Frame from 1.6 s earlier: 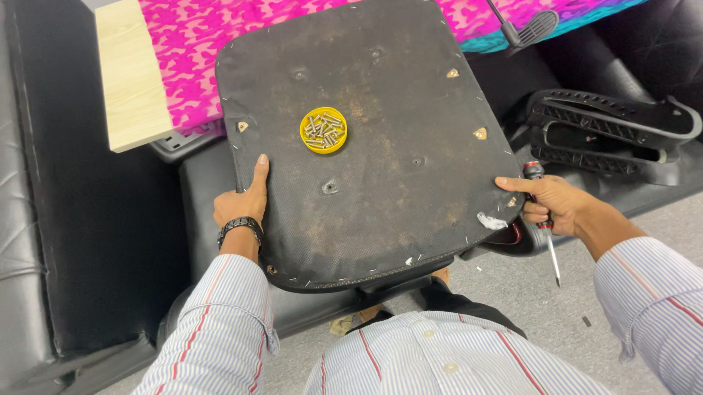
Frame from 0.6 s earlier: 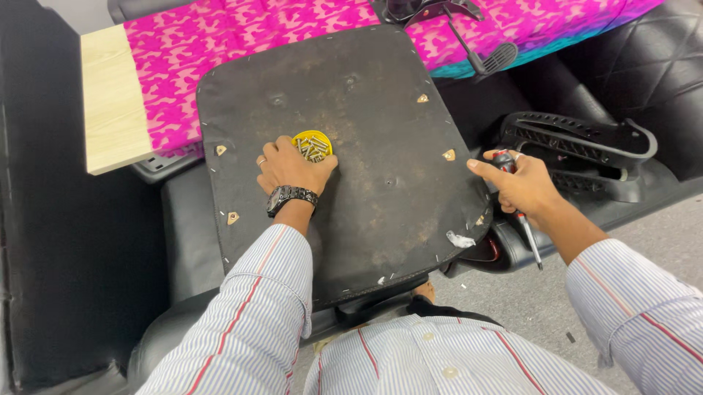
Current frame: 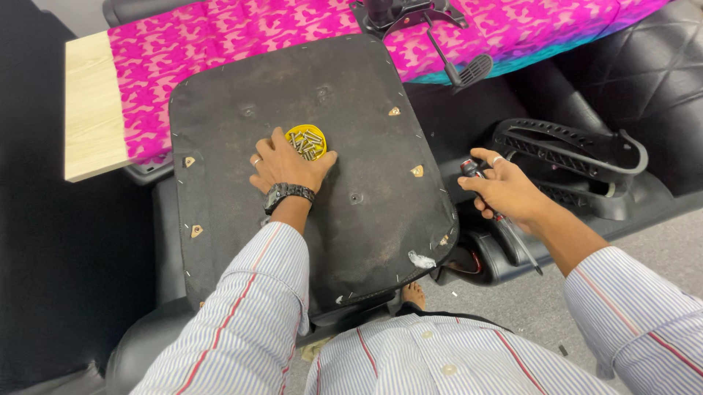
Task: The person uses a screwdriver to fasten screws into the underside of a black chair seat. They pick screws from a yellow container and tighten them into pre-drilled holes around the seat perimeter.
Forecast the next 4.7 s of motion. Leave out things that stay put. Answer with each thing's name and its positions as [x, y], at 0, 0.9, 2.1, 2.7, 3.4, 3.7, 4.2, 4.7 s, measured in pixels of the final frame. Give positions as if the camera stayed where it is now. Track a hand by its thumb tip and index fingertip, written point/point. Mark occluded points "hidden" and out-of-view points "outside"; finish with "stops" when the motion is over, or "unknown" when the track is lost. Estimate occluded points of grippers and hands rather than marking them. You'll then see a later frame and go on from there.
red and black screwdriver: [494, 208] [483, 121] [473, 130] [472, 131] [464, 134] [460, 130] stops
left hand: [331, 157]/[283, 134] [441, 196]/[420, 184] [440, 215]/[426, 182] [438, 218]/[426, 185] [441, 181]/[428, 164] [433, 175]/[426, 172] stops
right hand: [461, 184]/[475, 154] [467, 119]/[499, 69] [455, 124]/[491, 76] [453, 129]/[489, 81] [451, 122]/[461, 78] [449, 122]/[457, 78] [446, 129]/[444, 86] [451, 129]/[451, 85]

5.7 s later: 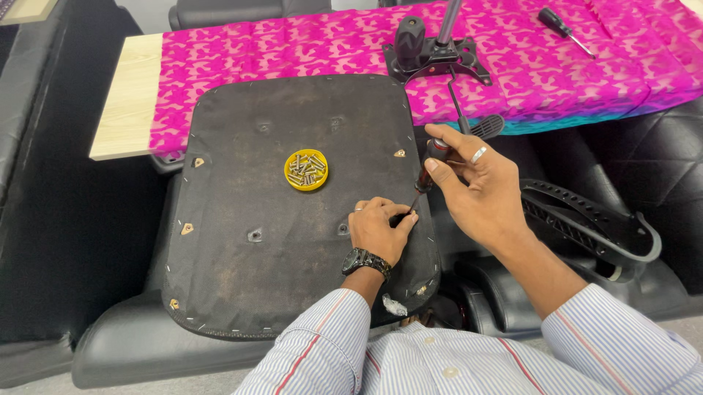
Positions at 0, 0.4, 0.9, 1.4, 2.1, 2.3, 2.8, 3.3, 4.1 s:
right hand: [428, 164]/[428, 128] [428, 164]/[427, 129] [427, 164]/[422, 130] [422, 166]/[425, 133] [429, 160]/[423, 121] [420, 167]/[421, 129] [425, 159]/[425, 122] [428, 155]/[429, 114] [416, 157]/[422, 123]

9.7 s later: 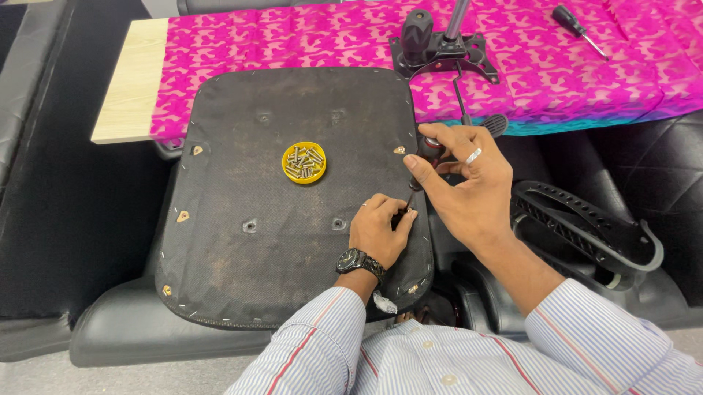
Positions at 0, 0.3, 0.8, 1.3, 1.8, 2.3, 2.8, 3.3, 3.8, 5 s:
red and black screwdriver: [420, 173] [420, 171] [420, 174] [425, 173] [433, 176] [448, 180] [448, 189] [449, 185] [462, 181] [439, 188]
small metal screw: [406, 208] [406, 208] [408, 211] [411, 215] [410, 214] [415, 212] [418, 214] [419, 212] [421, 210] [412, 213]
right hand: [415, 161]/[424, 125] [417, 162]/[424, 122] [418, 164]/[419, 125] [427, 163]/[423, 122] [434, 172]/[427, 131] [441, 176]/[440, 139] [436, 184]/[431, 148] [432, 185]/[435, 146] [450, 176]/[454, 136] [424, 185]/[423, 148]

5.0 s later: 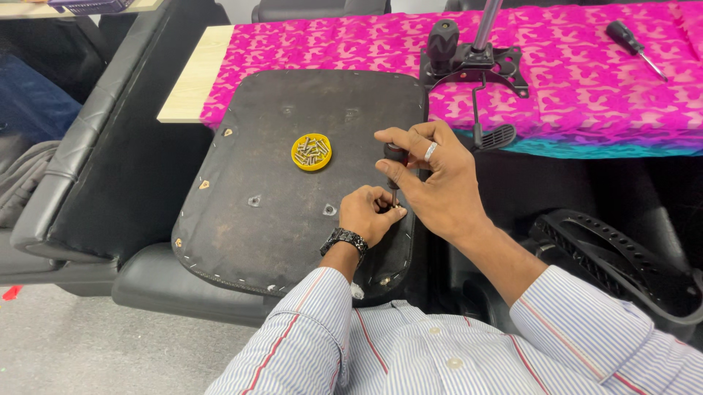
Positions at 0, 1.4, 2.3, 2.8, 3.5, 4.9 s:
red and black screwdriver: [394, 172] [406, 164] [397, 165] [377, 163] [372, 158] [379, 166]
left hand: [403, 213]/[392, 205] [407, 212]/[394, 204] [407, 211]/[392, 204] [399, 215]/[393, 204] [388, 211]/[389, 203] [385, 214]/[389, 203]
right hand: [382, 168]/[379, 133] [401, 163]/[402, 122] [385, 154]/[391, 120] [366, 150]/[374, 116] [372, 142]/[382, 108] [382, 150]/[400, 114]

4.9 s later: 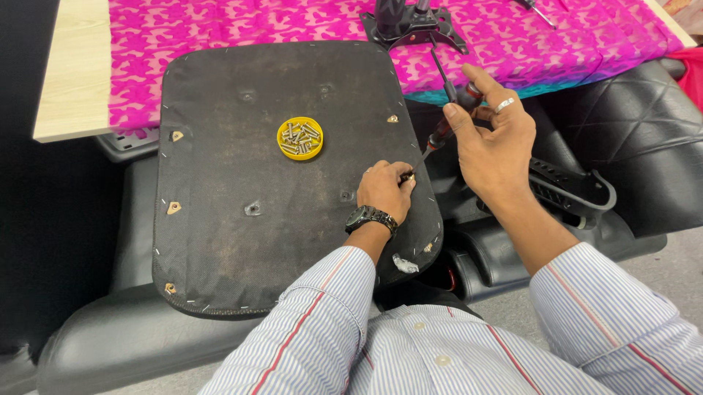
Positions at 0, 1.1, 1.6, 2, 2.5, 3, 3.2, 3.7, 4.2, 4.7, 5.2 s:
right hand: [448, 110]/[467, 69] [439, 105]/[454, 64] [433, 118]/[452, 83] [447, 104]/[457, 63] [450, 108]/[462, 66] [456, 109]/[465, 71] [437, 111]/[450, 77] [447, 98]/[462, 61] [452, 105]/[472, 66] [445, 106]/[462, 69] [451, 101]/[466, 61]

